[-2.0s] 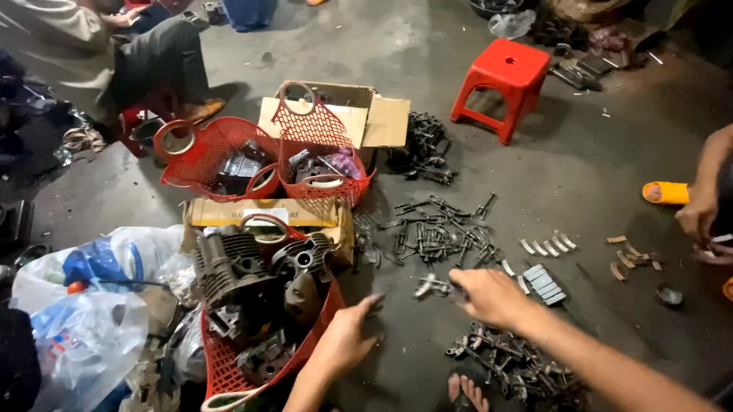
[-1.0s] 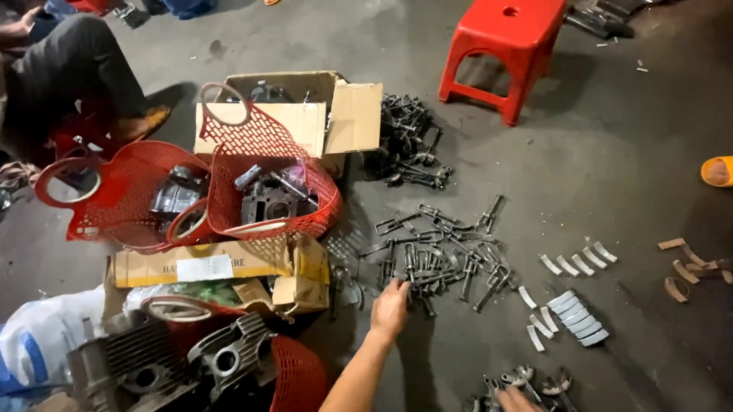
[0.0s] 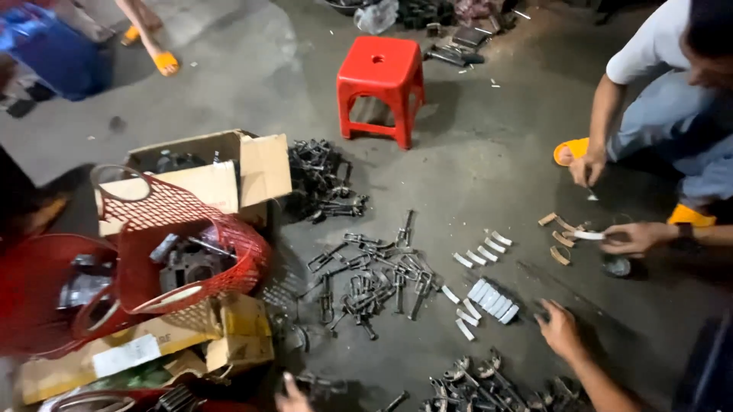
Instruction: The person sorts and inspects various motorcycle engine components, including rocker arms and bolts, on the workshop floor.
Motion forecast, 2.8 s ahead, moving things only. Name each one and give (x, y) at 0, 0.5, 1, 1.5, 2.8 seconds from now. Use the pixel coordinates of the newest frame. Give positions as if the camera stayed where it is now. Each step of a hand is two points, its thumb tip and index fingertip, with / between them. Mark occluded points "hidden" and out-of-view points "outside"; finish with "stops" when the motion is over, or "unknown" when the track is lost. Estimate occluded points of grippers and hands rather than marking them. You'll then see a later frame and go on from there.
dark curved clutch shoe: (300, 385) outside (312, 393) (268, 340) (235, 347)
pale curved friction lining: (510, 315) (516, 307) hidden hidden (357, 299)
left hand: (285, 370)/(286, 377) (323, 404)/(318, 404) unknown
right hand: (537, 313)/(543, 298) (528, 306)/(521, 289) unknown

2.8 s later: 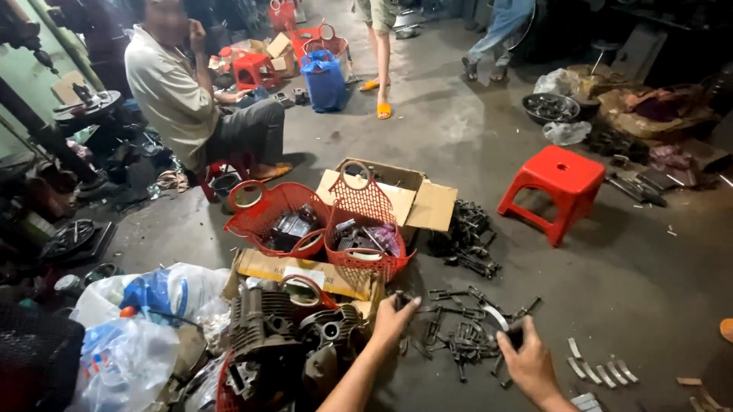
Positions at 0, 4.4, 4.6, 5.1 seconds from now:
dark curved clutch shoe: (402, 301) (418, 360) (418, 359) (432, 368)
pale curved friction lining: (496, 317) (468, 391) (464, 389) (457, 391)
left hand: (417, 301)/(413, 308) (428, 364)/(426, 359) (429, 361)/(427, 358) (443, 370)/(441, 370)
right hand: (500, 334)/(521, 320) (477, 405)/(485, 396) (475, 404)/(483, 393) (466, 406)/(470, 390)

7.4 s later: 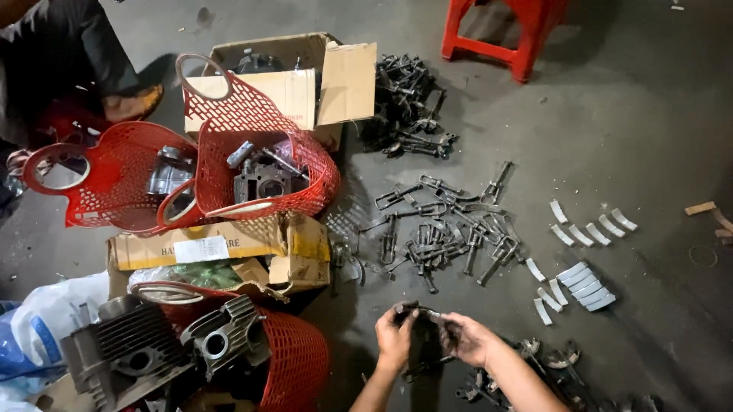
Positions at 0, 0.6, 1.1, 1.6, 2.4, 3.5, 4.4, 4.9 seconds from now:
dark curved clutch shoe: (409, 311) (406, 309) (406, 309) (409, 302) (412, 303) (416, 298) (424, 305) (422, 310)
dark metal screw clamp: hidden hidden (429, 234) (471, 302) (442, 317) (435, 309) (432, 305) (445, 312)
left hand: (415, 313)/(413, 306) (413, 310)/(411, 303) (413, 307)/(409, 300) (416, 303)/(413, 296) (420, 303)/(417, 296) (422, 298)/(413, 293) (432, 315)/(406, 284) (434, 313)/(421, 305)
right hand: (445, 314)/(440, 321) (447, 281)/(456, 282) (425, 235)/(426, 235) (467, 310)/(473, 289) (442, 316)/(440, 301) (438, 320)/(440, 303) (428, 305)/(427, 288) (449, 317)/(454, 307)

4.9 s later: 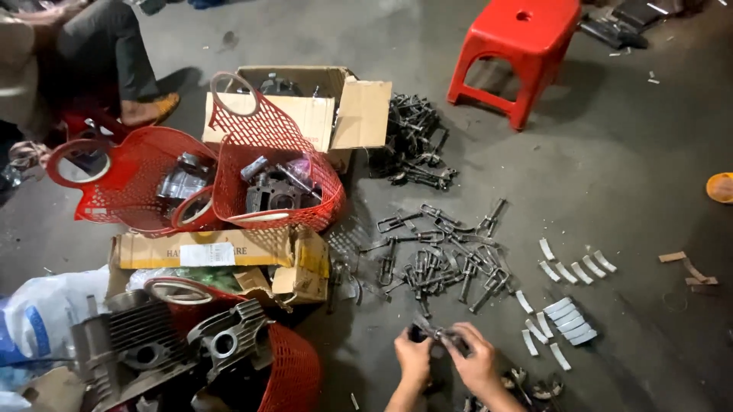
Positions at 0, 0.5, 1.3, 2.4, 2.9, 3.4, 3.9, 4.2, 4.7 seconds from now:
dark curved clutch shoe: (419, 332) (414, 362) outside outside outside outside outside outside outside
dark metal screw clamp: (442, 335) (447, 363) outside outside outside outside outside outside outside
left hand: (430, 336)/(418, 327) (428, 389)/(417, 359) outside outside outside outside outside outside outside
right hand: (447, 340)/(453, 330) (435, 351)/(440, 338) outside outside outside outside unknown

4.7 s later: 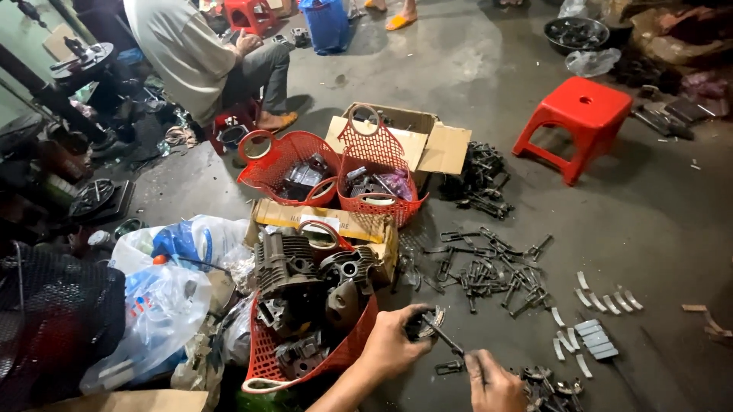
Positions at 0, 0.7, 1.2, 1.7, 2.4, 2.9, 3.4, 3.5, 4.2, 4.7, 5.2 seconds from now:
dark curved clutch shoe: (421, 325) (423, 328) (418, 332) (425, 333) (413, 323) (414, 333) (423, 349) (422, 347) (425, 323) (432, 331) (436, 324)
curved metal backing strip: (438, 318) (433, 324) (427, 326) (424, 323) (420, 318) (420, 327) (429, 345) (428, 343) (429, 318) (438, 327) (442, 321)
dark metal screw clamp: (443, 336) (444, 344) (453, 352) (445, 319) (447, 334) (448, 344) (445, 353) (444, 353) (449, 334) (450, 343) (453, 345)
dark T-handle socket wrench: hidden hidden hidden hidden (514, 322) (483, 355) (477, 364) (477, 364) (479, 348) (466, 379) (471, 374)
left hand: (428, 341)/(432, 310) (429, 345)/(433, 304) (427, 349)/(425, 322) (432, 339)/(440, 343) (424, 339)/(415, 320) (424, 343)/(422, 333) (432, 360)/(440, 359) (433, 360)/(438, 358) (432, 335)/(427, 310) (434, 341)/(432, 309) (436, 341)/(440, 311)
right hand: (471, 356)/(475, 354) (471, 359)/(474, 357) (469, 338)/(474, 338) (461, 380)/(453, 373) (509, 307)/(508, 318) (466, 350)/(481, 338) (464, 357)/(477, 349) (464, 351)/(477, 350) (487, 325)/(475, 344) (474, 340)/(477, 364) (476, 344)/(475, 368)

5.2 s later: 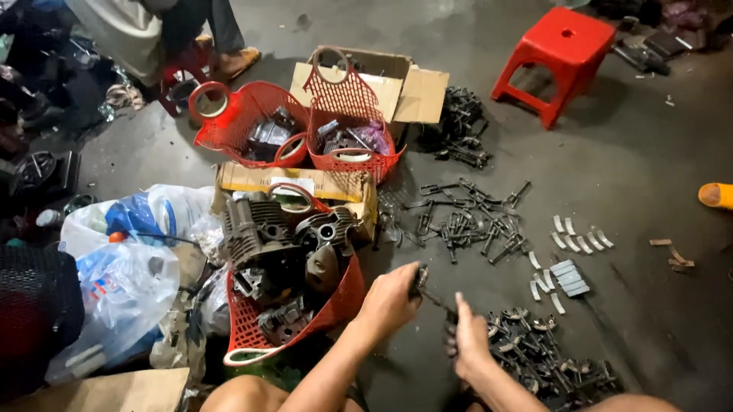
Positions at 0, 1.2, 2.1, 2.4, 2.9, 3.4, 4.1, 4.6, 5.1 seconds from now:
dark curved clutch shoe: (418, 282) (469, 286) hidden hidden hidden hidden hidden hidden hidden
curved metal backing strip: (424, 278) (473, 285) hidden hidden hidden hidden hidden hidden hidden
dark metal screw clamp: (435, 300) (484, 297) hidden hidden hidden hidden hidden hidden hidden
dark curved clutch shoe: hidden hidden (464, 237) (442, 239) (407, 242) (413, 267) (412, 270) (423, 270) (428, 270)
pale curved friction lining: (577, 291) (577, 291) (577, 291) (577, 291) (577, 291) (577, 291) (580, 282) (475, 284) (447, 284)
left hand: (418, 298)/(421, 268) (475, 269)/(461, 220) (457, 250)/(469, 240) (438, 251)/(449, 245) (404, 233)/(399, 230) (409, 260)/(404, 259) (409, 268)/(403, 265) (419, 268)/(418, 267) (427, 270)/(427, 267)
right hand: (458, 297)/(458, 320) (511, 315)/(511, 319) unknown

